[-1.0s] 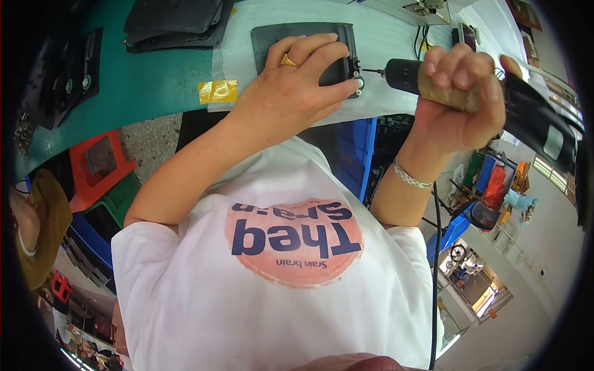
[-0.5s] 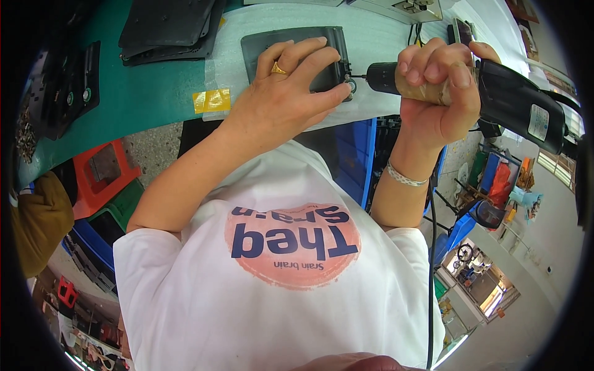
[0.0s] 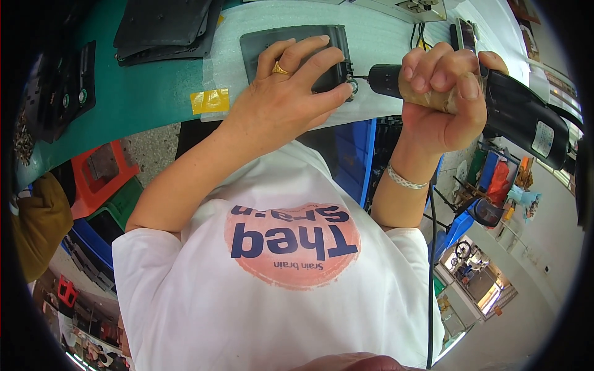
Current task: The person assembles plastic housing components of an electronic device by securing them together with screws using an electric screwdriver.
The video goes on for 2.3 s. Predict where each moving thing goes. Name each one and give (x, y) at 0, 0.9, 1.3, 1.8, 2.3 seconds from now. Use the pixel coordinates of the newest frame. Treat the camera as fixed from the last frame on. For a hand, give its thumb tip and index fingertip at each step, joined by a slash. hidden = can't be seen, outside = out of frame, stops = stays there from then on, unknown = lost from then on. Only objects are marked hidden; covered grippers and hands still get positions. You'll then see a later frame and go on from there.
black electric screwdriver: (473, 95) (477, 109) (477, 120) (470, 114) (463, 101)
right hand: (466, 81)/(487, 45) (492, 105)/(508, 75) (490, 114)/(502, 85) (486, 109)/(501, 79) (478, 103)/(494, 67)

